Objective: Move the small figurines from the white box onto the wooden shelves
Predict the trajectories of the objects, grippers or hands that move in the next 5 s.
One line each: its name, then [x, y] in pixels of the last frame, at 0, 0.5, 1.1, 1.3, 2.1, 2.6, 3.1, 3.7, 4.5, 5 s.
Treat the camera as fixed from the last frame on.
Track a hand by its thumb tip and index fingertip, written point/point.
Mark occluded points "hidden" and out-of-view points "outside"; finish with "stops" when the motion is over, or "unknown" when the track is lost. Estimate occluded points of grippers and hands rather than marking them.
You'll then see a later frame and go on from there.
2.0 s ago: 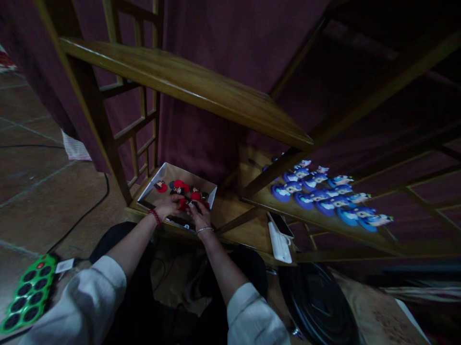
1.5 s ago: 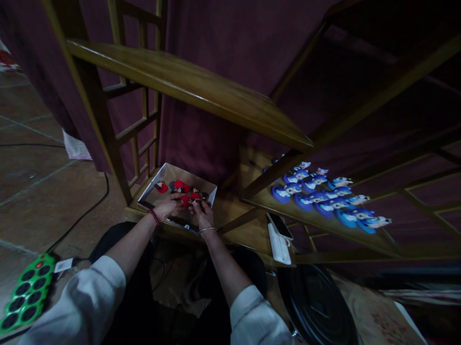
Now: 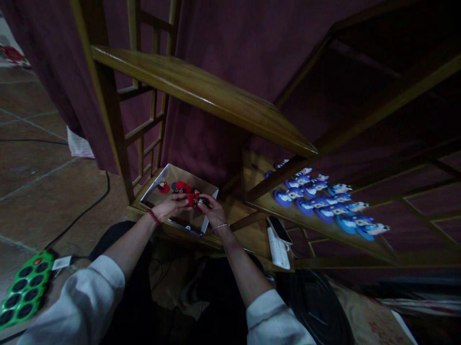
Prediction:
black-haired figurine with red base: [196, 200] [196, 201] [196, 202] [196, 203] [195, 204] [197, 207] [198, 207] [198, 210] [189, 213] [187, 212]
left hand: [190, 202]/[193, 197] [190, 201]/[192, 200] [190, 200]/[190, 201] [190, 200]/[190, 201] [191, 205]/[191, 205] [192, 209]/[193, 209] [192, 209]/[193, 208] [193, 212]/[195, 212] [184, 202]/[185, 204] [175, 191]/[176, 188]
right hand: [198, 203]/[199, 196] [197, 204]/[197, 197] [196, 205]/[197, 195] [197, 205]/[197, 197] [197, 205]/[196, 196] [195, 211]/[195, 204] [198, 209]/[197, 204] [196, 212]/[195, 208] [191, 217]/[189, 208] [187, 215]/[186, 206]

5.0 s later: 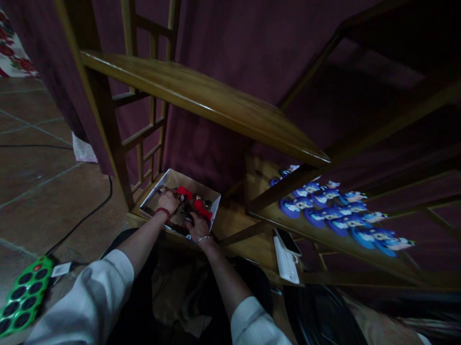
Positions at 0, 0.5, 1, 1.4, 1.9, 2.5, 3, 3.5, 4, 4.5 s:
black-haired figurine with red base: [188, 219] [188, 220] [188, 221] [189, 220] [189, 221] [194, 220] [201, 217] [201, 215] [198, 219] [196, 223]
red-dressed figurine with round red base: [163, 191] hidden hidden hidden [175, 189] [167, 193] stops
dark figurine with grey base: [180, 196] [180, 196] [180, 196] [180, 196] [180, 196] [183, 206] [187, 216] [190, 217] [189, 215] [190, 220]
left hand: [175, 197]/[177, 194] [175, 194]/[179, 189] [179, 196]/[182, 189] [182, 195]/[178, 191] [176, 193]/[175, 188] [180, 206]/[183, 201] [185, 215]/[186, 211] [189, 215]/[190, 211] [189, 221]/[194, 220] [190, 227]/[195, 226]
right hand: [187, 223]/[187, 213] [187, 221]/[188, 213] [187, 222]/[188, 213] [187, 221]/[188, 213] [187, 222]/[188, 213] [193, 219]/[195, 212] [197, 217]/[197, 210] [198, 216]/[198, 207] [195, 221]/[196, 212] [193, 226]/[195, 218]

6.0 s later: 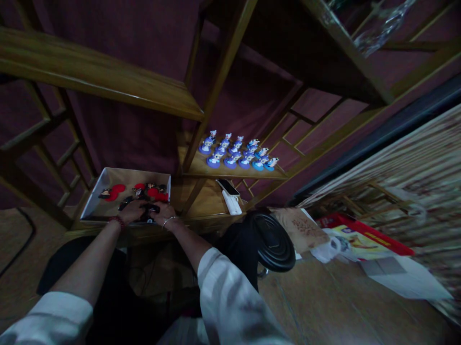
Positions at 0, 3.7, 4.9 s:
dark figurine with grey base: [145, 208] [143, 199] [143, 199]
left hand: [144, 210]/[151, 208] [145, 205]/[144, 203] [146, 201]/[146, 199]
right hand: [149, 214]/[150, 207] [148, 204]/[151, 198] [147, 204]/[151, 195]

